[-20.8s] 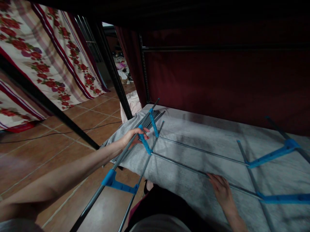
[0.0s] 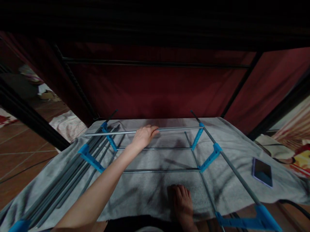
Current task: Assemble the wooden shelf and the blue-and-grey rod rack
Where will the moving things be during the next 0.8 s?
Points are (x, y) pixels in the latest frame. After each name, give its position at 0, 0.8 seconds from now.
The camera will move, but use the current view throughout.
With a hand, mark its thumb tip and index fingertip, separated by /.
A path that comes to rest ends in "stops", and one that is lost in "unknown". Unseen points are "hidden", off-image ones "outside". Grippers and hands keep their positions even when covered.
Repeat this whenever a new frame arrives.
grey metal rod: (143, 131) (136, 145)
left hand: (158, 131)/(158, 129) (158, 143)/(161, 137)
right hand: (177, 194)/(172, 190) (191, 169)/(189, 162)

